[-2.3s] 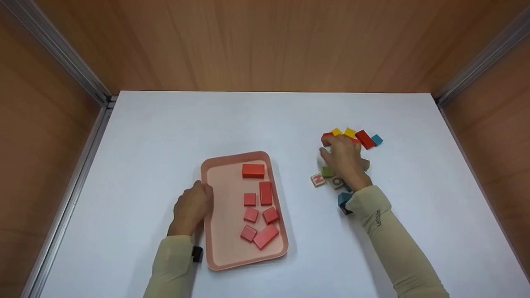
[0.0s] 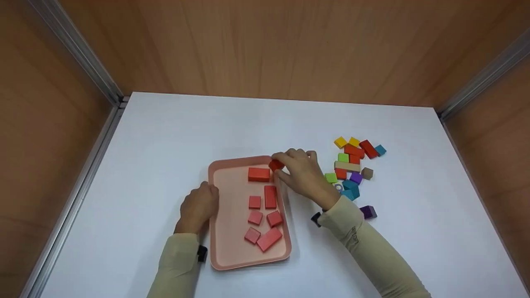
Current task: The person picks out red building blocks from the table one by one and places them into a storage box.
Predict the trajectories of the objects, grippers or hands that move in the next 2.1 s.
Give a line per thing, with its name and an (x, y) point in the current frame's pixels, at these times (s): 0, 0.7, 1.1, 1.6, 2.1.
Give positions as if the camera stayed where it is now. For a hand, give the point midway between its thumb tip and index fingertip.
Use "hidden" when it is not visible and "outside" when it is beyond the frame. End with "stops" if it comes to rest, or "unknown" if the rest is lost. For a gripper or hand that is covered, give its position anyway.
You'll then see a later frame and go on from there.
red cube: (276, 165) (252, 182) (251, 188) stops
right hand: (269, 166) (245, 184) (244, 190) (256, 171) (293, 151)

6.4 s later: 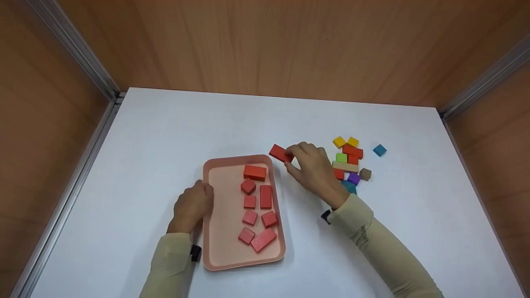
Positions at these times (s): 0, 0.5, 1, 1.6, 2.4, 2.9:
long red block: (281, 154) (242, 170) (226, 183) (233, 200) stops
right hand: (281, 158) (245, 174) (228, 187) (233, 201) (235, 200) (273, 168)

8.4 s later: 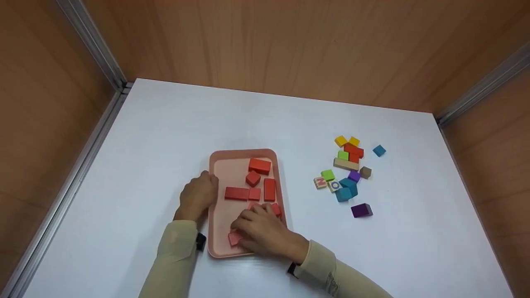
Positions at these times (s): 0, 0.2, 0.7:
right hand: (231, 236) (237, 221) (291, 174)

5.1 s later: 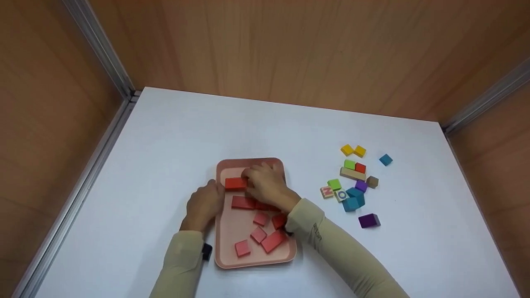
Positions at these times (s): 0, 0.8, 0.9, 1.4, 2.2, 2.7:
right hand: (240, 183) (239, 185) (239, 183) (266, 165) (333, 162) (361, 163)

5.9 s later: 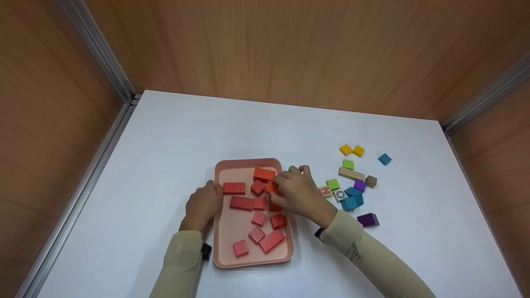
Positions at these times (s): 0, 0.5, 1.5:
red cube: (272, 187) (250, 202) (237, 223)
right hand: (267, 188) (246, 203) (232, 224)

